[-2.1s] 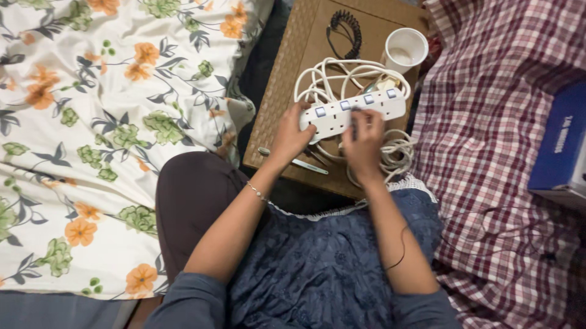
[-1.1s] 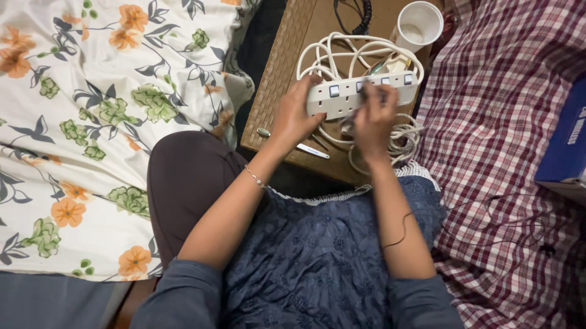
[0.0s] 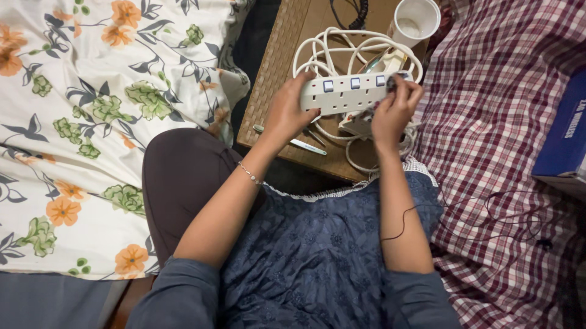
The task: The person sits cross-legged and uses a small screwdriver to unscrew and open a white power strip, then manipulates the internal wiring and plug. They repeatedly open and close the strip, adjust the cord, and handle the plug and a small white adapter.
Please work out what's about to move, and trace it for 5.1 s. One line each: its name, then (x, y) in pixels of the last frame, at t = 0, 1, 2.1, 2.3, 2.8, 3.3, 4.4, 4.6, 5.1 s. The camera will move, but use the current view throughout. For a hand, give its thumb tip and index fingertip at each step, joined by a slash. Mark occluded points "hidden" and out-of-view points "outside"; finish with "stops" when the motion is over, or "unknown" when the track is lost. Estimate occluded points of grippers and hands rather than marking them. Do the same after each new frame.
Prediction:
white power strip with cord: (353, 93) (358, 95) (348, 81) (351, 80) stops
small dark patterned cloth: (389, 89) hidden (400, 96) (404, 92) (337, 108) (400, 89) (322, 114) (382, 102) (398, 99)
left hand: (317, 111)/(312, 76) (314, 90)/(315, 80) (316, 101)/(298, 71) (316, 109)/(301, 71) (317, 110)/(307, 72) (317, 107)/(307, 69) (310, 87)/(302, 73) (314, 93)/(305, 76) (319, 108)/(308, 73)
right hand: (394, 96)/(395, 79) (297, 134)/(295, 125) (403, 97)/(408, 92) (396, 100)/(416, 86) (337, 113)/(342, 102) (400, 95)/(407, 78) (321, 122)/(323, 118) (378, 97)/(380, 95) (404, 86)/(413, 80)

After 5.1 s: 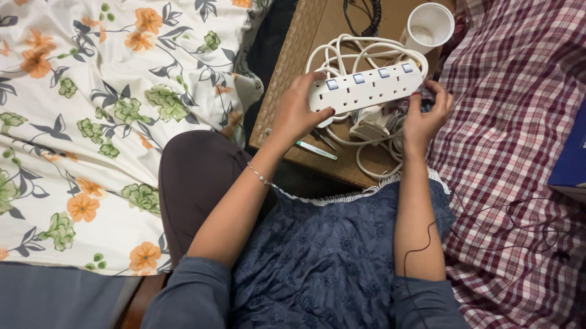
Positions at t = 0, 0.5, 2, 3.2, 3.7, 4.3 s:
small dark patterned cloth: (410, 106) (410, 101) (421, 95) (410, 107) (397, 117) (397, 117)
left hand: (332, 112)/(322, 77) (329, 113)/(324, 78) (317, 114)/(324, 73) (314, 113)/(321, 75) stops
right hand: (417, 93)/(426, 87) (410, 98)/(414, 83) (410, 103)/(410, 80) (404, 97)/(406, 101) (390, 116)/(406, 80) (387, 112)/(405, 84)

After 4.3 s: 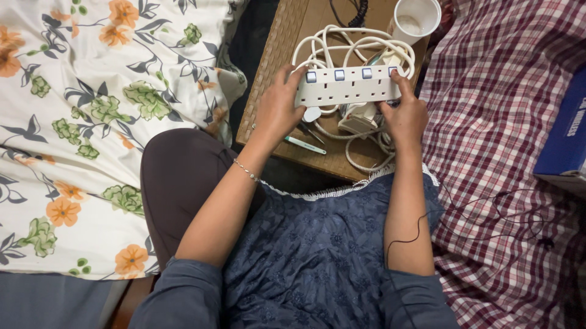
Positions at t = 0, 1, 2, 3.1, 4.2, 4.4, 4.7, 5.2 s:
white power strip with cord: (349, 86) (347, 89) (354, 100) (348, 98) (301, 95) (302, 93) (303, 92) (327, 87)
small dark patterned cloth: (388, 107) (379, 137) (382, 136) (375, 132) (333, 146) (331, 145) (332, 144) (357, 136)
left hand: (301, 107)/(304, 67) (292, 107)/(305, 69) (299, 117)/(317, 74) (292, 115)/(310, 78) (328, 92)/(306, 82) (331, 93)/(305, 81) (329, 92)/(304, 87) (318, 86)/(300, 75)
right hand: (378, 103)/(394, 74) (392, 82)/(386, 85) (396, 90)/(393, 84) (388, 87)/(381, 87) (357, 106)/(347, 96) (355, 107)/(348, 98) (357, 106)/(346, 99) (390, 95)/(369, 91)

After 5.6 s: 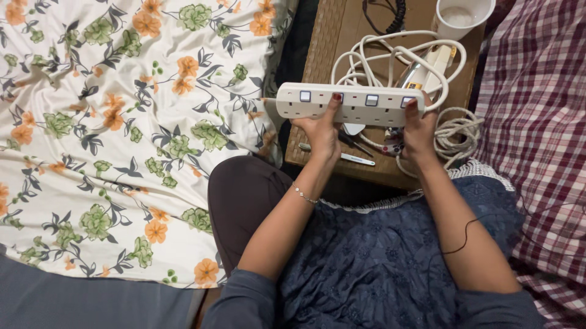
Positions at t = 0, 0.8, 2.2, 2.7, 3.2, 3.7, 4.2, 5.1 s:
white power strip with cord: (350, 104) (346, 102) (380, 98) (382, 98) (385, 97) (374, 89) (332, 77) (338, 82)
small dark patterned cloth: (394, 143) (386, 149) (421, 134) (420, 134) (421, 134) (414, 133) (434, 137) (407, 151)
left hand: (337, 98)/(296, 99) (336, 93)/(300, 92) (338, 90)/(329, 82) (342, 92)/(333, 83) (346, 93)/(337, 80) (334, 95)/(305, 78) (357, 99)/(352, 94) (351, 95)/(345, 96)
right hand: (413, 102)/(402, 95) (406, 103)/(401, 93) (441, 84)/(432, 75) (442, 84)/(428, 82) (445, 82)/(430, 81) (444, 80)/(428, 79) (428, 101)/(424, 103) (380, 120)/(380, 118)

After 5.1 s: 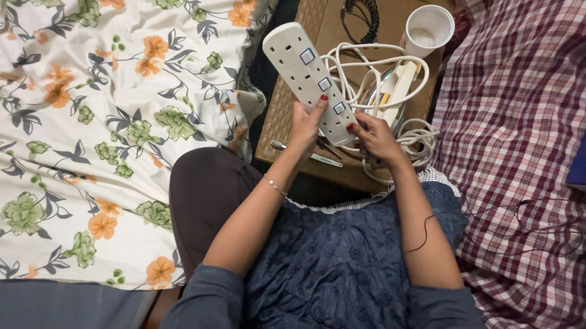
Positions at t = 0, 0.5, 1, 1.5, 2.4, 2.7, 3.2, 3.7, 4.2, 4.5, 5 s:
white power strip with cord: (311, 85) (326, 85) (336, 89) (350, 95) (358, 103) (366, 107) (359, 103) (312, 86) (337, 89) (347, 101) (372, 100)
small dark patterned cloth: (371, 156) (371, 151) (373, 152) (375, 145) (375, 145) (376, 142) (376, 138) hidden hidden hidden (412, 118)
left hand: (324, 99)/(317, 100) (335, 106)/(324, 92) (342, 110)/(329, 87) (352, 121)/(343, 95) (354, 121)/(343, 90) (356, 127)/(349, 93) (351, 119)/(343, 90) (313, 97)/(304, 93) (300, 86)/(296, 78) (330, 108)/(309, 67) (342, 133)/(324, 103)
right hand: (349, 126)/(347, 124) (354, 117)/(354, 108) (352, 120)/(350, 116) (373, 106)/(368, 100) (376, 100)/(368, 108) (389, 97)/(381, 98) (395, 94)/(376, 97) (338, 134)/(358, 104) (375, 125)/(389, 82) (387, 121)/(393, 82) (426, 99)/(450, 84)

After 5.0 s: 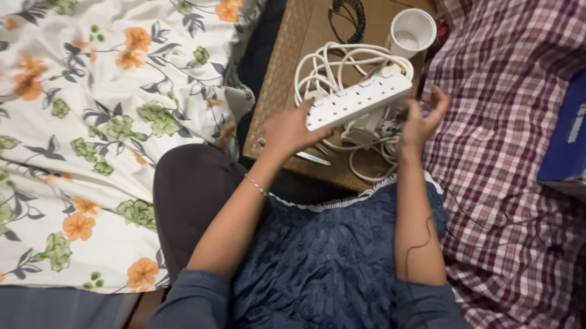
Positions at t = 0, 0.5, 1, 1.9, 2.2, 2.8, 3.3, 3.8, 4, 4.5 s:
white power strip with cord: (359, 101) (362, 89) (352, 83) (350, 77) (349, 76) (350, 79) (356, 82) (362, 82) stops
small dark patterned cloth: (396, 121) (364, 109) (352, 113) (311, 138) (316, 132) (309, 135) (340, 106) (342, 110) (346, 118) (340, 115)
left hand: (329, 133)/(312, 103) (325, 109)/(333, 124) (316, 98)/(333, 109) (313, 91)/(327, 106) (313, 91)/(326, 100) (312, 91)/(326, 100) (316, 95)/(330, 102) (324, 99)/(336, 109) stops
right hand: (409, 102)/(432, 89) (354, 114)/(365, 102) (353, 116)/(351, 99) (314, 143)/(309, 127) (324, 134)/(319, 122) (314, 135)/(310, 120) (342, 113)/(342, 100) (342, 117)/(338, 106) stops

